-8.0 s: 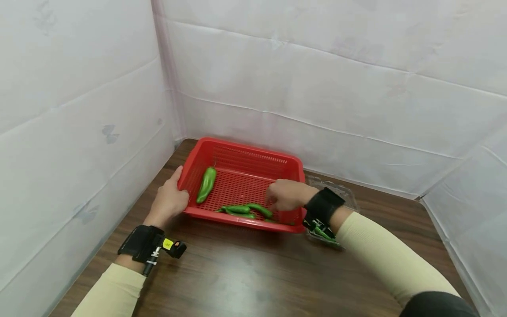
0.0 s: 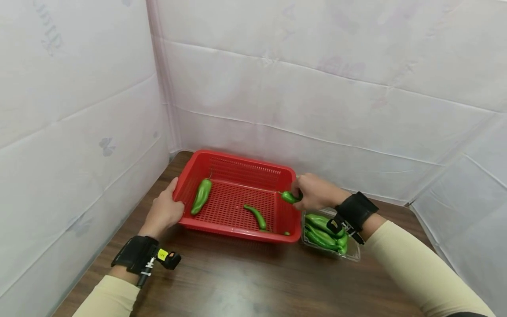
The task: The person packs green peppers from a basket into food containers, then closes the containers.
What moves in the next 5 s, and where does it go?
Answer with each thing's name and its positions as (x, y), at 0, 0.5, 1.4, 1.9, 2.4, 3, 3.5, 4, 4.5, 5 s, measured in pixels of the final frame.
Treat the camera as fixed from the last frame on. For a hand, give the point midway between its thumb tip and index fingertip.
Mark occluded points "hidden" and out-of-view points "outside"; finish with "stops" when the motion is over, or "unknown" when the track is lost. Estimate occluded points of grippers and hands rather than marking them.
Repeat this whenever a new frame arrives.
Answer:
plump green pepper: (292, 197) (319, 221) stops
right hand: (293, 202) (320, 223) (319, 232) (326, 232) (329, 232) (312, 235) (311, 236) (335, 211) (312, 229) (320, 219)

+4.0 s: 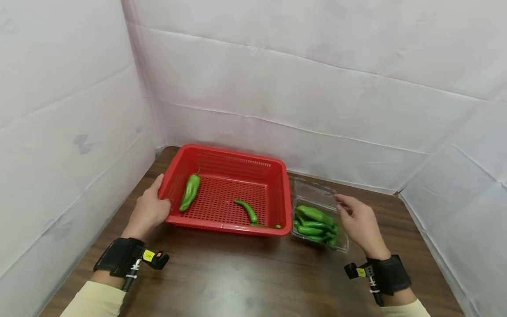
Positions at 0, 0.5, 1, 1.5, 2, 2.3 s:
right hand: (326, 203) (304, 222) (311, 211) (305, 215) (301, 208) (267, 195)

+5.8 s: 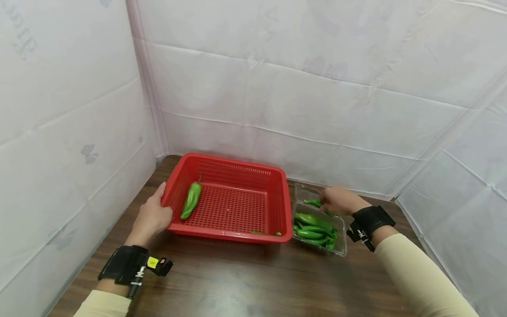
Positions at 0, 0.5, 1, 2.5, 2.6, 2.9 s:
slim curved green pepper: (317, 203) (314, 208) (312, 211) (313, 213) (313, 213) hidden
right hand: (314, 209) (314, 216) (312, 214) (303, 201) (296, 197) (264, 183)

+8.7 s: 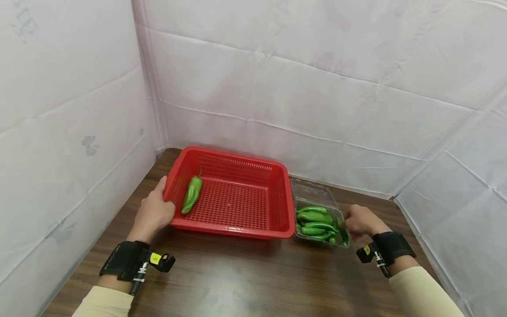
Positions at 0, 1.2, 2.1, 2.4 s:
right hand: (338, 232) (331, 232) (329, 230) (331, 209)

